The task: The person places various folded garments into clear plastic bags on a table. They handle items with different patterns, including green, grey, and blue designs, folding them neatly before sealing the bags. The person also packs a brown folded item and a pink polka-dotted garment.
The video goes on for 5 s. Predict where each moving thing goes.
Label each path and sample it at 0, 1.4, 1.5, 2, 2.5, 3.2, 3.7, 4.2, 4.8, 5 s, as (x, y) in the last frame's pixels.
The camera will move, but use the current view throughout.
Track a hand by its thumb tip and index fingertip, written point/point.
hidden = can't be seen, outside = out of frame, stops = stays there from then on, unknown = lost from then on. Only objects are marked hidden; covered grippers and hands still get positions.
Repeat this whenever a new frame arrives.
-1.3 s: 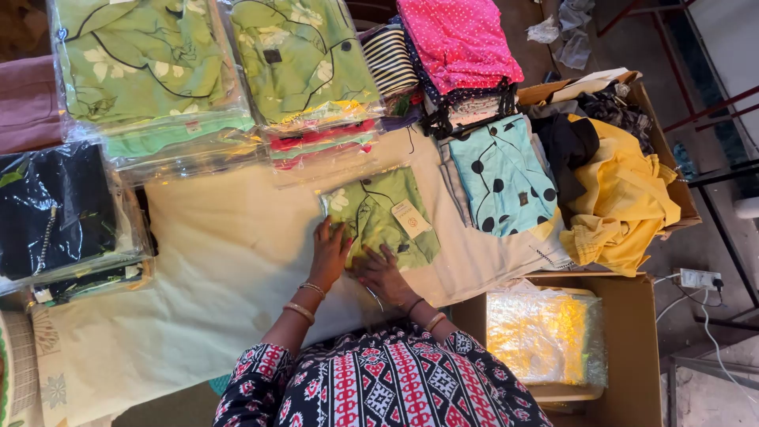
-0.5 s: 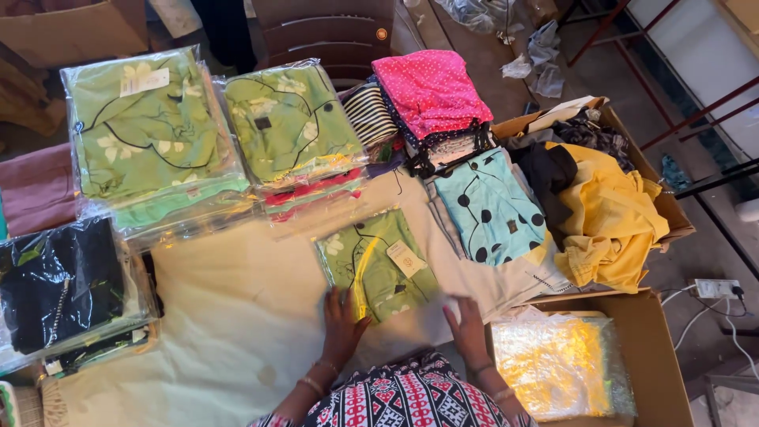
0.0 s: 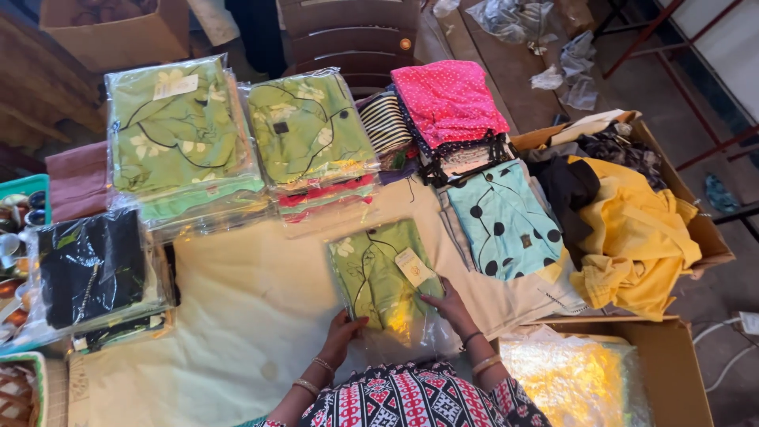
bagged green floral garment: (384, 275) (334, 256) (330, 253) (324, 237) (324, 244) (341, 250) (360, 211) (281, 75) (278, 76) (274, 72)
left hand: (366, 319)/(363, 314) (304, 309)/(290, 285) (302, 313)/(283, 282) (285, 301)/(285, 285) (285, 311)/(293, 302) (313, 280)/(306, 280) (311, 240)/(305, 219) (256, 110)/(227, 78) (265, 135)/(263, 109) (258, 126)/(262, 106)
right hand: (421, 295)/(435, 273) (379, 288)/(393, 262) (379, 294)/(396, 260) (378, 289)/(368, 267) (387, 291)/(380, 283) (382, 259)/(388, 257) (403, 240)/(408, 234) (329, 90)/(339, 75) (337, 137)/(334, 100) (345, 120)/(334, 98)

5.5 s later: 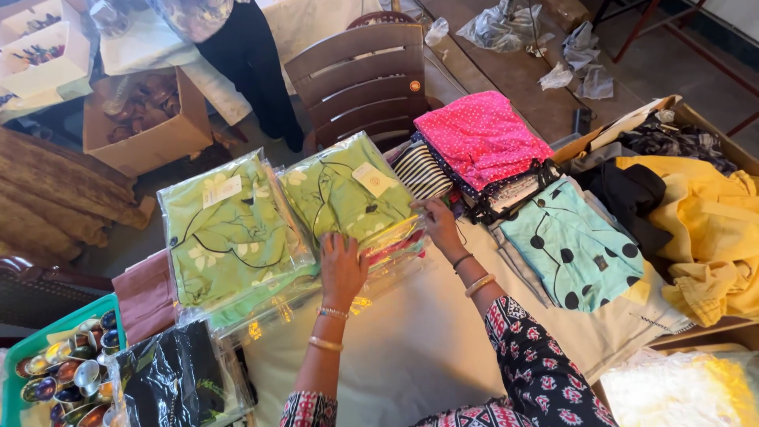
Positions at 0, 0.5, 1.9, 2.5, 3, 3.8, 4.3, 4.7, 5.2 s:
bagged green floral garment: (347, 193) (348, 198) hidden hidden hidden (343, 232) stops
clear plastic bag: hidden hidden outside outside outside (465, 365) (432, 342) (430, 348) (444, 342)
left hand: (364, 258)/(355, 243) (363, 231)/(337, 210) (519, 379)/(518, 347) (517, 378)/(516, 348) (518, 370)/(520, 343) (443, 383)/(441, 353) (414, 372)/(402, 359) (446, 387)/(432, 357) (450, 404)/(436, 371)
right hand: (427, 218)/(413, 205) (469, 311)/(470, 288) outside outside outside (563, 353)/(555, 340) (514, 340)/(516, 323) (510, 345)/(507, 329) (508, 367)/(506, 349)

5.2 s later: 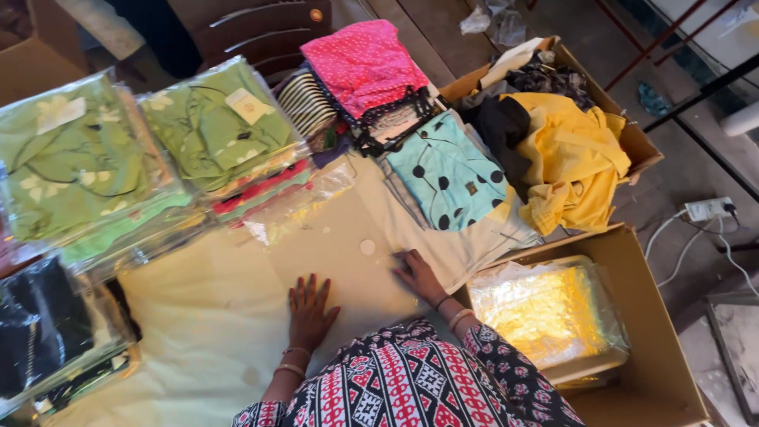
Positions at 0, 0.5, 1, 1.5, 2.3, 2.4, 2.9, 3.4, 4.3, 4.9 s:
clear plastic bag: (330, 247) (328, 238) (309, 230) stops
grey garment with black dots: (401, 193) (401, 193) (401, 193) (401, 193) (401, 193) (401, 193) (385, 205) (399, 200) (388, 212) (353, 237)
light blue garment with black dots: (447, 172) (447, 172) (447, 172) (447, 172) (447, 172) (447, 172) (434, 182) (445, 177) (448, 170) (416, 154)
left hand: (340, 308)/(328, 279) (335, 304)/(323, 276) (335, 309)/(324, 279) (337, 310)/(324, 282) (328, 290)/(321, 275) (335, 277)/(331, 269) (384, 214)/(376, 199) (401, 205)/(387, 197) (376, 229)/(371, 218) (331, 271)/(314, 257)
right hand: (396, 271)/(396, 255) (393, 288)/(390, 269) (427, 219)/(438, 195) (422, 203)/(429, 178) (408, 258)/(411, 244) (415, 243)/(421, 229) (405, 208)/(411, 183) (436, 183)/(439, 176) (456, 161)/(463, 154) (392, 191)/(393, 173)

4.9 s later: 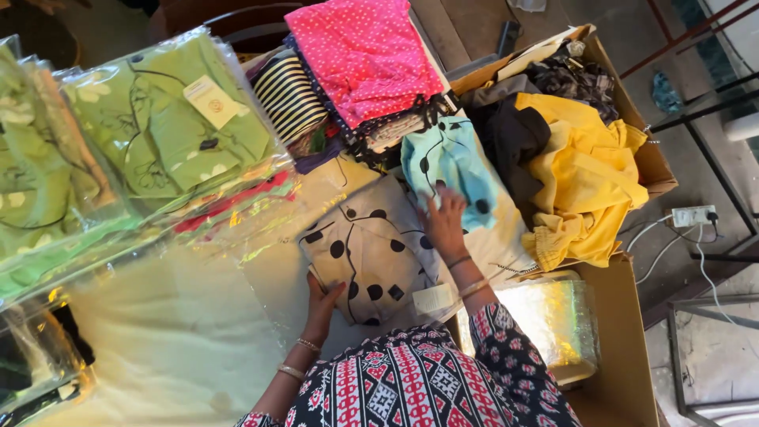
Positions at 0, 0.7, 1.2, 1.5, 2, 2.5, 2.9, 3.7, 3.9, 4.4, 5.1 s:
clear plastic bag: (296, 255) (296, 255) (296, 255) (296, 255) (326, 260) (324, 268) (311, 273) (304, 305) (305, 303) (316, 293) (323, 287)
grey garment with black dots: (370, 253) (359, 266) (370, 260) (373, 256) (436, 270) (433, 293) (375, 310) (328, 279) (334, 276) (345, 272) (352, 266)
light blue garment with black dots: (448, 170) (463, 177) stops
left hand: (343, 285)/(324, 266) (331, 299)/(311, 268) (372, 281)/(356, 246) (369, 295)/(361, 257) (375, 335)/(373, 312) (355, 310)/(358, 299) (346, 304)/(349, 286) (388, 360)/(392, 338) (381, 358)/(385, 336) (373, 358)/(383, 333) (373, 358)/(383, 334)
right hand: (418, 210)/(424, 191) (390, 230)/(400, 219) (380, 257)/(383, 234) (388, 259)/(390, 233) (447, 275)/(448, 259) (449, 306)/(448, 289) (413, 339)/(403, 322) (343, 294)/(342, 262) (361, 278)/(365, 252) (373, 284)/(377, 251) (362, 304)/(360, 294)

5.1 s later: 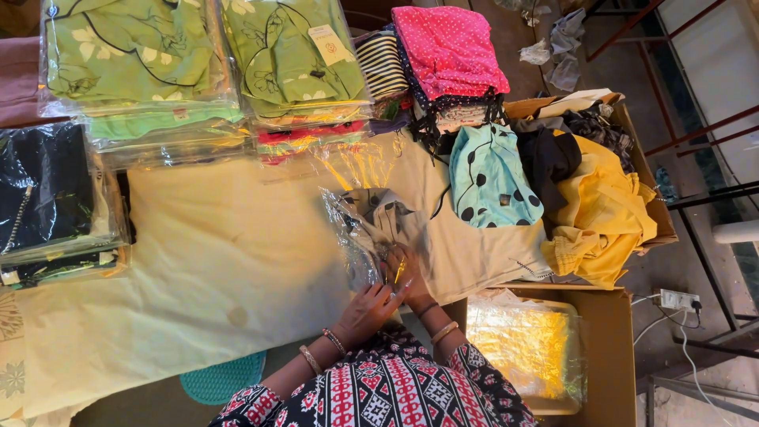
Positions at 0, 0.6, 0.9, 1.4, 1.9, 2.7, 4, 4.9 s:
clear plastic bag: (371, 217) (373, 215) (374, 214) (374, 214) (381, 215) (380, 220) (363, 223) (367, 237)
grey garment with black dots: (379, 230) (377, 228) (377, 228) (379, 228) (385, 229) (383, 231) (363, 213) (365, 217)
left hand: (388, 307)/(404, 286) (388, 306)/(404, 286) (388, 305)/(403, 287) (388, 303)/(404, 286) (390, 305)/(402, 289) (391, 318)/(401, 299) (416, 317)/(432, 301) (331, 267)/(322, 256)
right hand: (381, 266)/(382, 256) (375, 262)/(377, 247) (405, 253)/(415, 223) (404, 261)/(408, 248) (389, 252)/(385, 243) (369, 272)/(360, 243) (343, 254)/(339, 222) (362, 284)/(364, 254)

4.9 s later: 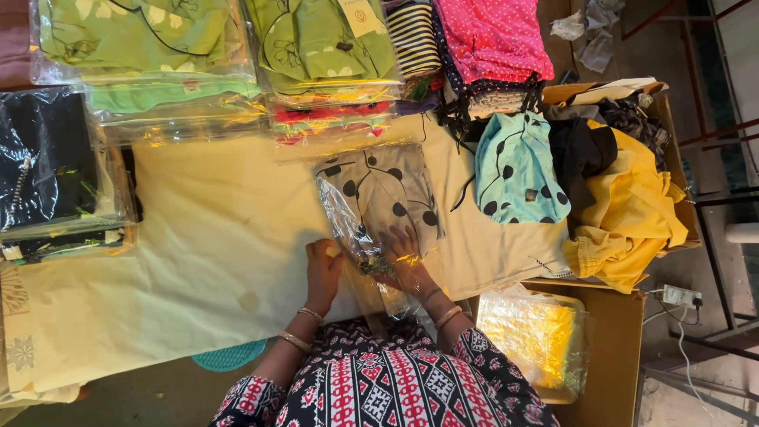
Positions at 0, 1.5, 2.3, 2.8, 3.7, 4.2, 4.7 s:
left hand: (341, 254)/(333, 242) (344, 250)/(346, 232) (344, 249)/(343, 239) (368, 238)/(363, 209) (392, 336)/(401, 303) (385, 308)/(393, 298) (386, 316)/(390, 296)
right hand: (372, 273)/(376, 243) (381, 270)/(376, 249) (393, 263)/(399, 239) (363, 289)/(348, 277) (406, 318)/(395, 303) (395, 273)/(397, 266) (400, 256)/(415, 229)

